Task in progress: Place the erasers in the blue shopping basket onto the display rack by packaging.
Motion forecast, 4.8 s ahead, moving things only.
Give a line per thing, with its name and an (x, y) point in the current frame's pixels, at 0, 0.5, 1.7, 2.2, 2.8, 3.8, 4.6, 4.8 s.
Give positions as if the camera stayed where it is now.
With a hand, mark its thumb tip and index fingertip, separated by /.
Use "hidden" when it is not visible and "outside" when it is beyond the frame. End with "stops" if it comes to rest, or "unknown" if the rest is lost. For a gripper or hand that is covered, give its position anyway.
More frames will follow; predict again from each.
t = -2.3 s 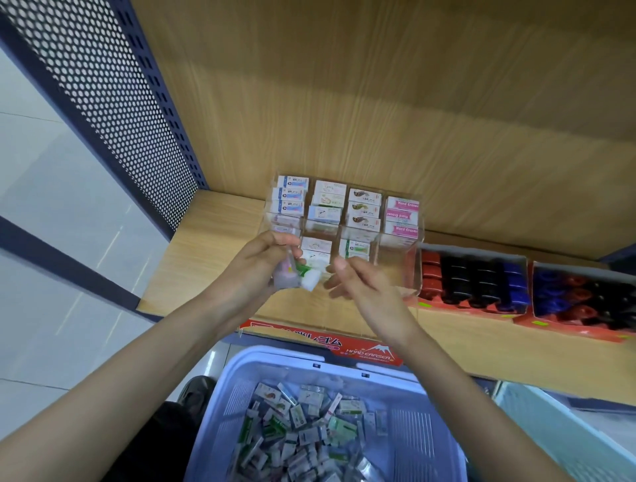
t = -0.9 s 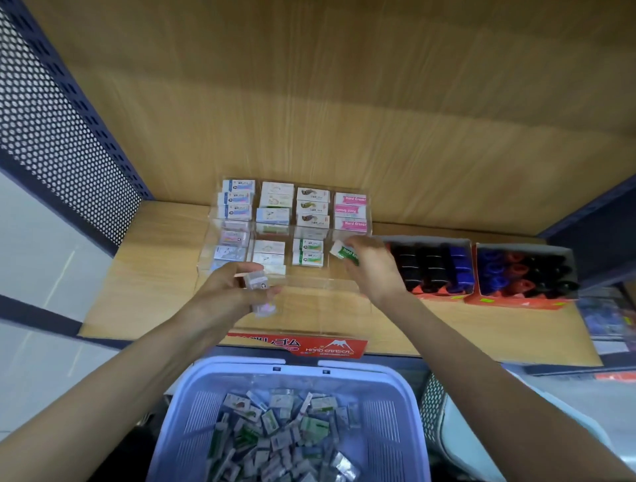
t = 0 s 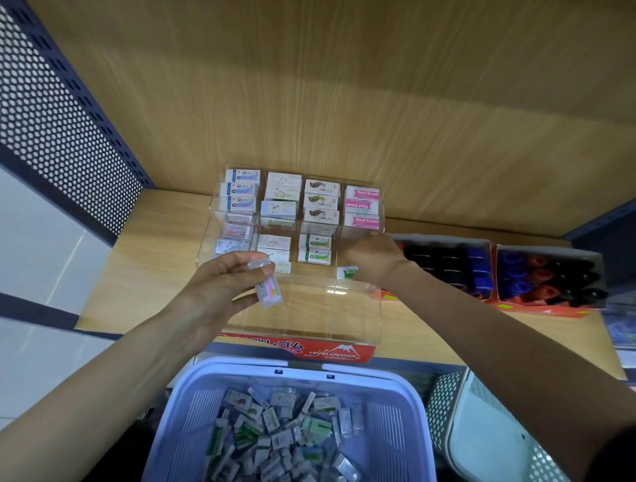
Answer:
green and white Hard Eraser: (348, 272) (349, 257) (354, 247) stops
clear eraser with pink label: (266, 283) (265, 281) (269, 256) (235, 233) (227, 238) (234, 232) stops
left hand: (271, 269)/(271, 258) (271, 267)/(271, 255) (212, 296)/(194, 259) (193, 280)/(191, 262) (185, 289)/(197, 273) outside/(266, 455) (287, 471)/(273, 443) (284, 462)/(274, 442)
right hand: (356, 259)/(351, 253) (368, 277)/(337, 260) (276, 268)/(279, 247) (224, 254)/(258, 230) (242, 238)/(243, 222) outside/(325, 464) outside/(305, 464) (298, 473)/(318, 446)

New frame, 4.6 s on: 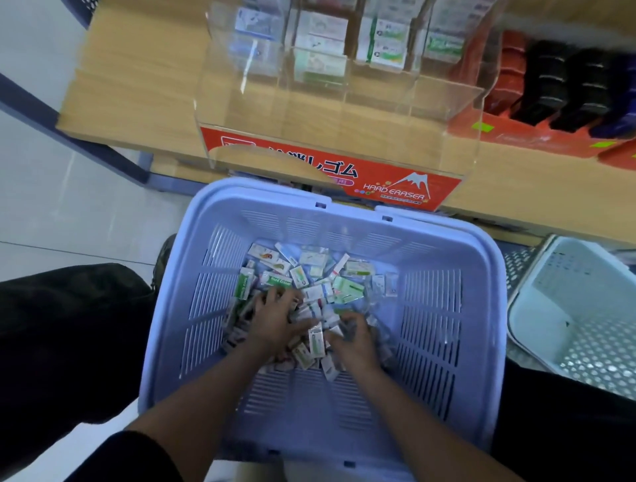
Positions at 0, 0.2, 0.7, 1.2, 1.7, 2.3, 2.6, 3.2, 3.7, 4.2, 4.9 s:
clear eraser with green label: hidden hidden hidden hidden hidden hidden (353, 199) (307, 37) (277, 25) outside outside
clear eraser with green label: hidden hidden hidden hidden hidden hidden (364, 300) (383, 137) (359, 30) hidden hidden
white and pale blue eraser: hidden hidden hidden hidden hidden (342, 278) (305, 194) outside outside outside outside
white and pale green eraser: hidden hidden hidden hidden hidden hidden hidden hidden hidden (172, 13) outside
white eraser with pink stripe: hidden hidden hidden hidden hidden (326, 247) (258, 151) hidden hidden hidden hidden
white eraser with blue stripe: hidden hidden hidden hidden hidden (306, 275) (237, 195) (152, 21) (151, 3) (85, 1) outside
left hand: (315, 323)/(301, 298) (312, 315)/(302, 298) (309, 318)/(297, 298) (319, 322)/(294, 306) (326, 314)/(314, 302) (383, 345)/(359, 273) (327, 245)/(325, 191) (279, 23)/(264, 11) (248, 11)/outside outside outside
right hand: (322, 335)/(334, 319) (326, 326)/(347, 307) (332, 329)/(337, 307) (345, 339)/(348, 327) (350, 317)/(371, 280) (343, 280)/(357, 238) (358, 215)/(349, 172) (350, 27)/(345, 26) (299, 57)/(292, 0) (294, 5)/outside (312, 9)/outside

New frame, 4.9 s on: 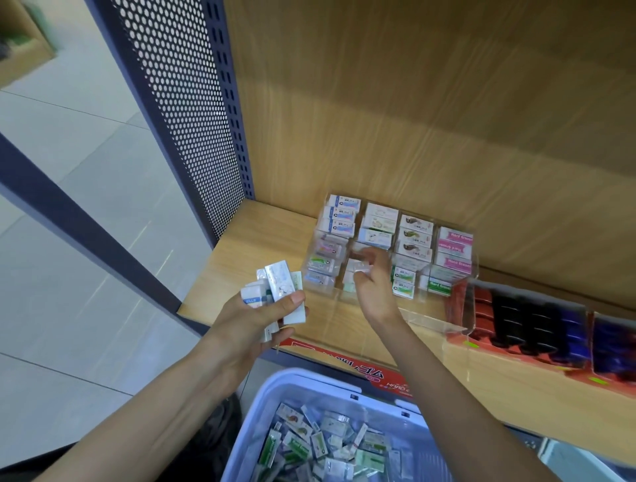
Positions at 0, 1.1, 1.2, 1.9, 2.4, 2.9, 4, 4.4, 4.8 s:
white and pale blue eraser: (281, 282) (276, 280) (276, 282) (319, 313) (399, 296) (404, 316) (363, 270) (356, 271) (358, 278)
white and pale green eraser: (295, 301) (291, 298) (291, 298) (324, 340) (339, 324) (349, 317) (323, 306) stops
white eraser with pink stripe: hidden hidden hidden hidden (319, 302) (327, 298) (299, 291) stops
white eraser with blue stripe: (255, 300) (251, 298) (251, 299) (288, 318) (303, 319) (314, 313) (286, 309) stops
left hand: (302, 296)/(298, 282) (297, 290)/(292, 278) (297, 290)/(292, 279) (341, 331)/(335, 307) (344, 335)/(339, 311) (353, 328)/(346, 307) (328, 316)/(320, 296) stops
right hand: (358, 272)/(358, 251) (327, 267)/(334, 266) (327, 270)/(335, 271) (313, 307)/(315, 316) (398, 285)/(389, 279) (399, 328)/(399, 310) (379, 278)/(362, 265) (358, 276)/(367, 260) (367, 276)/(354, 260)

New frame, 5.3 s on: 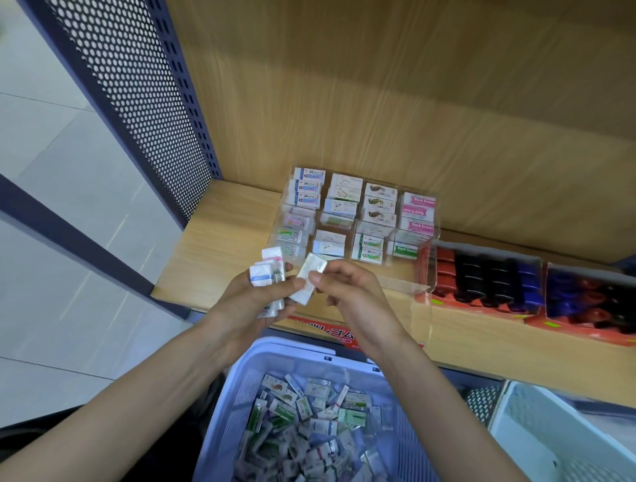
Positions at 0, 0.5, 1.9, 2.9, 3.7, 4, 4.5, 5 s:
white and pale green eraser: (308, 278) (341, 256) (332, 235) stops
white eraser with pink stripe: (273, 261) (270, 253) (298, 259) (385, 263) (360, 269) stops
white eraser with green stripe: hidden hidden (279, 274) hidden (326, 272) (328, 260) (358, 258) (373, 254)
white eraser with blue stripe: (262, 280) (258, 269) (269, 273) (308, 274) (312, 269) (308, 265) (323, 258) (337, 252)
left hand: (305, 282)/(300, 268) (297, 265)/(293, 260) (311, 273)/(307, 260) (335, 265)/(331, 264) (331, 254)/(335, 250) (324, 249)/(324, 246) (325, 237)/(331, 242) (331, 264)/(333, 240)
right hand: (307, 278)/(313, 276) (344, 265)/(352, 250) (310, 245)/(300, 248) (379, 266)/(387, 253) (370, 257)/(369, 254) (345, 259)/(328, 271) (359, 268)/(369, 249) (377, 255)/(386, 240)

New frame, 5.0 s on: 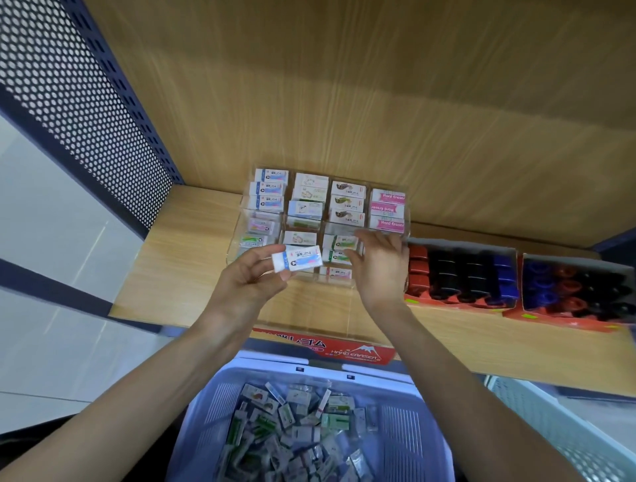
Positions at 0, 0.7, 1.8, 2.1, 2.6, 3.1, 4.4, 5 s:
white eraser with green stripe: (343, 256) (345, 244) stops
white eraser with blue stripe: (298, 259) (338, 256) stops
mint green eraser: hidden hidden hidden (335, 423) (335, 423) (330, 418) (338, 460) (306, 384)
white and pale green eraser: hidden hidden hidden hidden hidden hidden (329, 460) (356, 384)
bunch of blue and white wrapped erasers: hidden hidden hidden hidden hidden hidden (285, 421) (255, 351)
left hand: (290, 275)/(292, 248) (333, 261)/(327, 246) (271, 350)/(280, 330) (271, 430)/(274, 407) (304, 417)/(303, 379) (301, 413)/(299, 385) (321, 434)/(305, 422) (296, 349)/(291, 344)
right hand: (347, 257)/(355, 240) (398, 262)/(398, 260) (328, 280)/(329, 266) (338, 401)/(337, 397) (341, 432)/(340, 393) (331, 422)/(335, 397) (328, 468)/(330, 443) (314, 400)/(323, 372)

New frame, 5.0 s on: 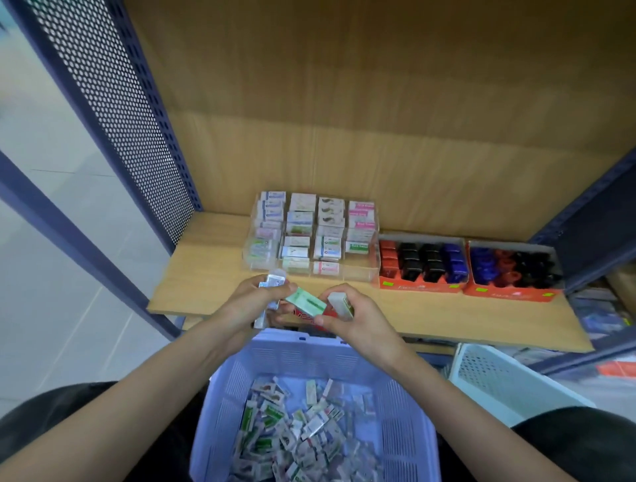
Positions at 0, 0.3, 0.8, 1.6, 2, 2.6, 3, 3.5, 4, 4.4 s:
mint green eraser: (306, 302) (309, 281) (321, 264) (307, 283) (340, 285) (352, 288) hidden hidden hidden (349, 275)
white and pale green eraser: (340, 305) (335, 292) (346, 270) (325, 274) (358, 294) (352, 282) (347, 274) (318, 271) stops
bunch of blue and white wrapped erasers: (271, 289) (279, 267) (284, 261) (279, 269) (288, 275) (293, 272) (293, 268) (286, 263) (294, 264) (286, 265)
left hand: (299, 286)/(295, 285) (304, 274)/(297, 265) (313, 260)/(303, 258) (304, 271)/(295, 269) (313, 272)/(305, 274) (313, 272)/(309, 273) (314, 272)/(309, 268) (312, 255)/(303, 257) (321, 262)/(313, 263) (311, 263)/(301, 263)
right hand: (312, 317)/(318, 300) (310, 298)/(317, 289) (319, 271)/(328, 256) (306, 278)/(301, 272) (342, 294)/(343, 281) (365, 311)/(364, 291) (344, 278)/(340, 270) (317, 281)/(312, 264) (323, 275)/(327, 257) (321, 279)/(321, 259)

